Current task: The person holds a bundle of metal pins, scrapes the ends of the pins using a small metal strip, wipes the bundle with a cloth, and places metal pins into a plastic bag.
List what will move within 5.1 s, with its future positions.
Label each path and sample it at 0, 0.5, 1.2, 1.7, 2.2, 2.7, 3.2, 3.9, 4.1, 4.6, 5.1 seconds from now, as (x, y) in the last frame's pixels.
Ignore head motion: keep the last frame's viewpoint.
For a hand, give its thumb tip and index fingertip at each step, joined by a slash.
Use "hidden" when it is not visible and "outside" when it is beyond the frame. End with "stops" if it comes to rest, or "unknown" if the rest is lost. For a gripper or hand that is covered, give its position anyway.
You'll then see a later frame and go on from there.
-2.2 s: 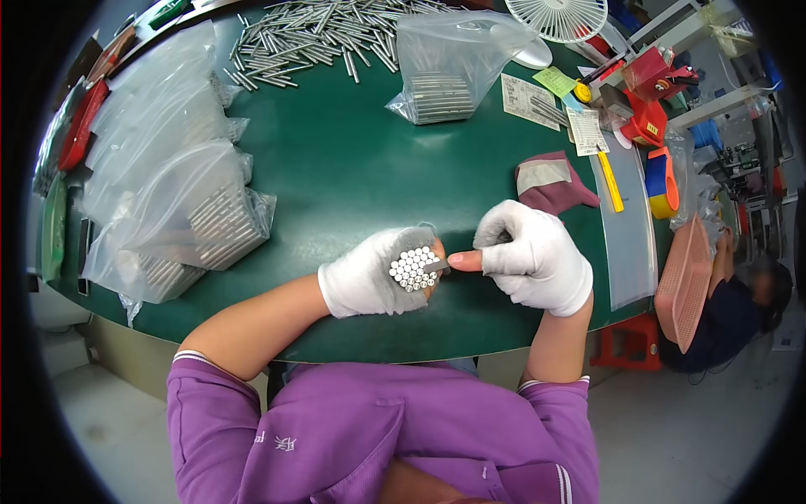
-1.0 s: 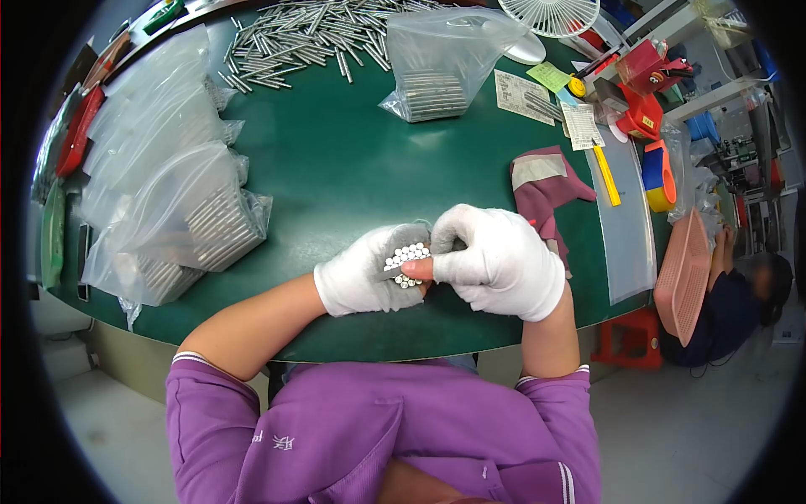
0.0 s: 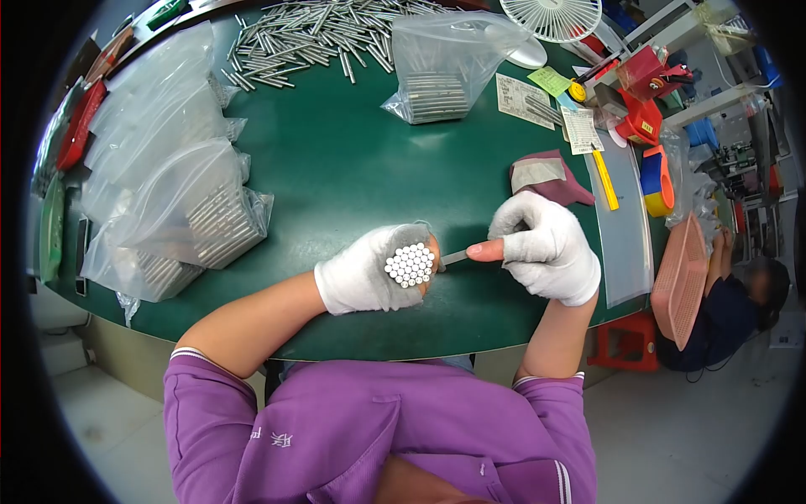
bundle of metal pins: (409, 265) (409, 265) (409, 265) (410, 263) (409, 263) (409, 261) (408, 265) (404, 263) (401, 258) (402, 250) (405, 252)
thin metal file with red handle: (458, 256) (431, 268) (458, 257) (422, 275) (416, 278) (405, 282) (401, 266) (471, 195) (471, 177) (460, 175) (459, 173)
left hand: (425, 297)/(435, 269) (423, 299)/(437, 263) (426, 299)/(439, 265) (424, 299)/(434, 269) (423, 298)/(434, 268) (424, 296)/(435, 261) (424, 291)/(434, 260) (425, 287)/(431, 267) (424, 282)/(427, 268) (418, 275)/(426, 260) (423, 280)/(427, 262)
right hand: (508, 259)/(474, 253) (483, 269)/(443, 264) (510, 258)/(474, 253) (476, 273)/(439, 272) (471, 273)/(433, 273) (461, 278)/(421, 279) (458, 263)/(417, 262) (474, 212)/(463, 175) (479, 191)/(473, 163) (466, 185)/(467, 171) (465, 184)/(466, 166)

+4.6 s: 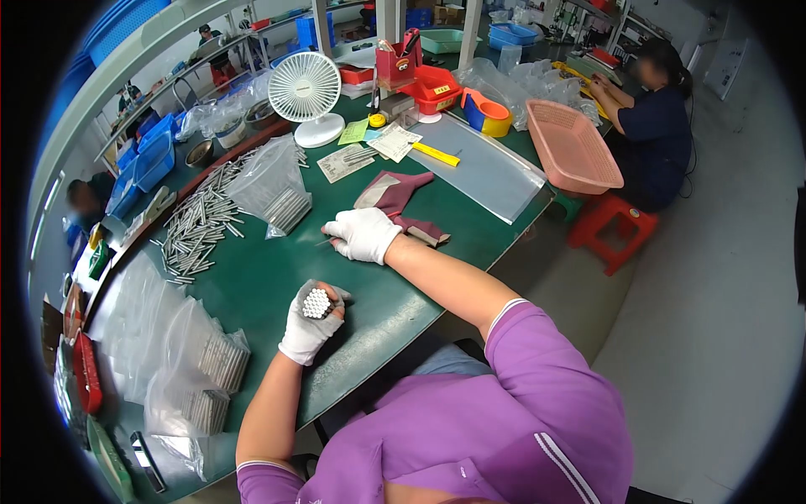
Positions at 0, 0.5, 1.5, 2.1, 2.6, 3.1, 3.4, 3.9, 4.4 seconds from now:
thin metal file with red handle: (327, 241) (327, 240) (328, 239) (328, 238) (328, 238) (328, 239) (318, 234) (317, 277) (304, 308)
right hand: (334, 243)/(331, 234) (334, 243)/(329, 232) (334, 242)/(331, 232) (335, 240)/(330, 231) (334, 240)/(329, 230) (332, 245)/(329, 231) (328, 235)/(315, 228) (342, 272)/(315, 271) (337, 284)/(308, 295)

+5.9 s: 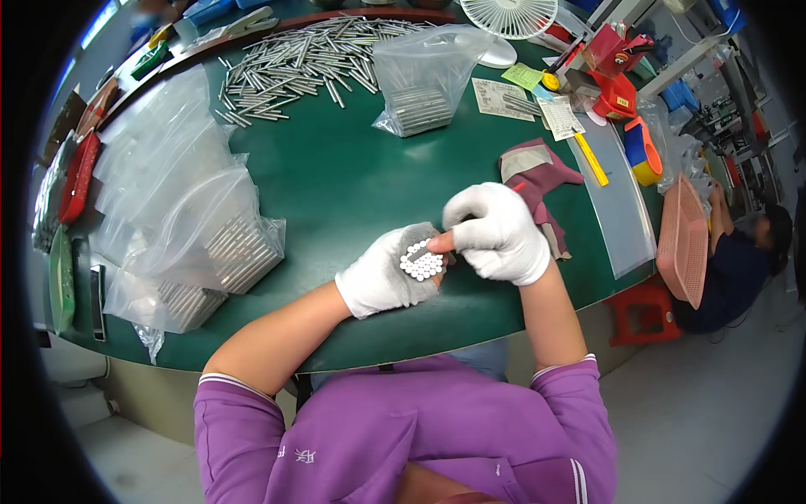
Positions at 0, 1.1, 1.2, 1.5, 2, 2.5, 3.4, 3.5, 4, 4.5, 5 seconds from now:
thin metal file with red handle: (421, 252) (434, 235) (410, 259) (440, 232) (418, 243) (414, 245) (437, 227) (430, 234) stops
right hand: (462, 243)/(441, 244) (472, 230)/(456, 227) (455, 247)/(438, 247) (476, 233)/(459, 225) (461, 237)/(437, 234) (457, 242)/(427, 240) (472, 238)/(439, 220) (474, 242)/(437, 226) (470, 243)/(434, 233) (476, 240)/(433, 231) (480, 240)/(440, 229)

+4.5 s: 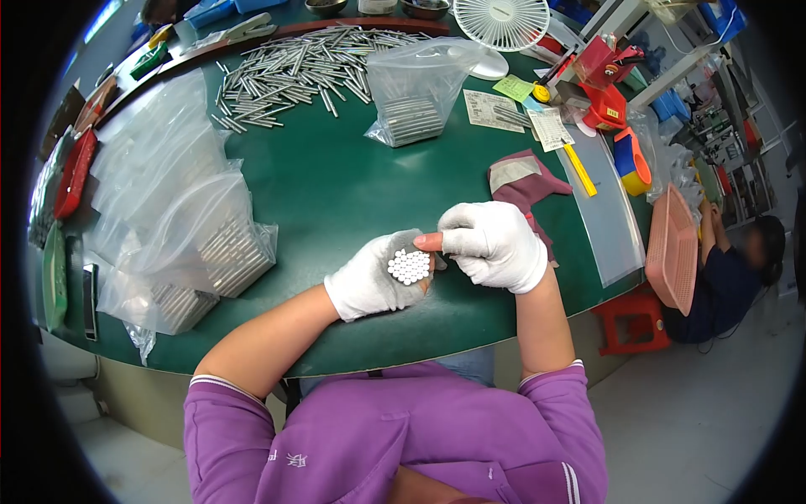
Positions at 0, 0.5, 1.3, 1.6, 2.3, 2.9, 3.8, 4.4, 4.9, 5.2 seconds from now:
thin metal file with red handle: (411, 247) (415, 245) (422, 243) (422, 244) (419, 246) (407, 255) (397, 261) (392, 261) (411, 252) (411, 255)
right hand: (463, 249)/(421, 239) (467, 249)/(428, 237) (470, 250)/(431, 236) (469, 249)/(433, 241) (463, 251)/(428, 243) (452, 259)/(409, 250) (449, 264)/(405, 256) (441, 264)/(406, 256) (457, 261)/(420, 249) (457, 263)/(423, 250)

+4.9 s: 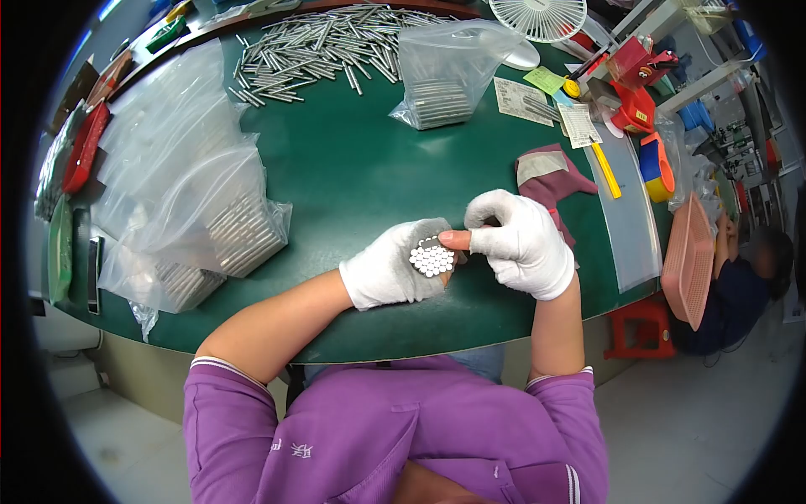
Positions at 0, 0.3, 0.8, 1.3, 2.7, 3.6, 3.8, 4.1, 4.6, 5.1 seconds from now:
thin metal file with red handle: (433, 242) (433, 245) (408, 254) (434, 245) (409, 279) (417, 273) (450, 233) (447, 231) (408, 257) (471, 154)
right hand: (480, 254)/(444, 240) (481, 257)/(447, 241) (456, 258)/(424, 252) (475, 254)/(448, 240) (460, 271)/(429, 274) (464, 266)/(437, 267) (488, 242)/(464, 233) (489, 238)/(457, 222) (459, 258)/(421, 248) (506, 188)/(482, 158)

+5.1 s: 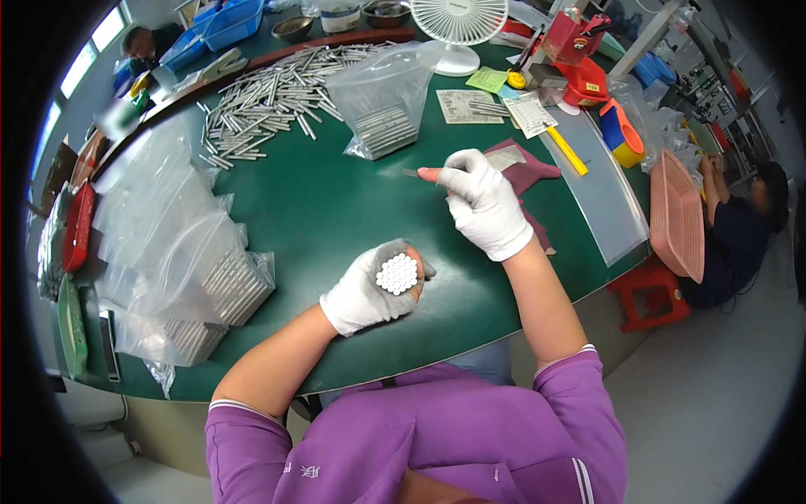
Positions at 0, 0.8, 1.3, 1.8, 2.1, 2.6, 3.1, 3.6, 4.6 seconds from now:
bundle of metal pins: (397, 273) (396, 269) (395, 268) (368, 248) (314, 224) (385, 261) (390, 253) (315, 233) (360, 247)
thin metal file with red handle: (414, 173) (438, 201) (438, 201) (438, 201) (438, 201) (431, 190) (483, 142) stops
maroon cloth with grey patch: (519, 173) (475, 205) (422, 266) (498, 243) (417, 287) (430, 255) (430, 255) (422, 244) (596, 241)
left hand: (419, 292)/(420, 276) (421, 285)/(420, 270) (421, 287)/(419, 253) (401, 260)/(388, 241) (342, 212)/(326, 203) (410, 270)/(403, 258) (412, 268)/(407, 242) (346, 221)/(325, 211) (389, 250)/(378, 236)
right hand: (458, 195)/(427, 173) (473, 219)/(478, 192) (416, 256)/(411, 227) (502, 220)/(507, 197) (379, 350)/(354, 315) (456, 212)/(463, 202) (494, 158)/(503, 161) (372, 304)/(363, 256) (568, 235)/(577, 217)

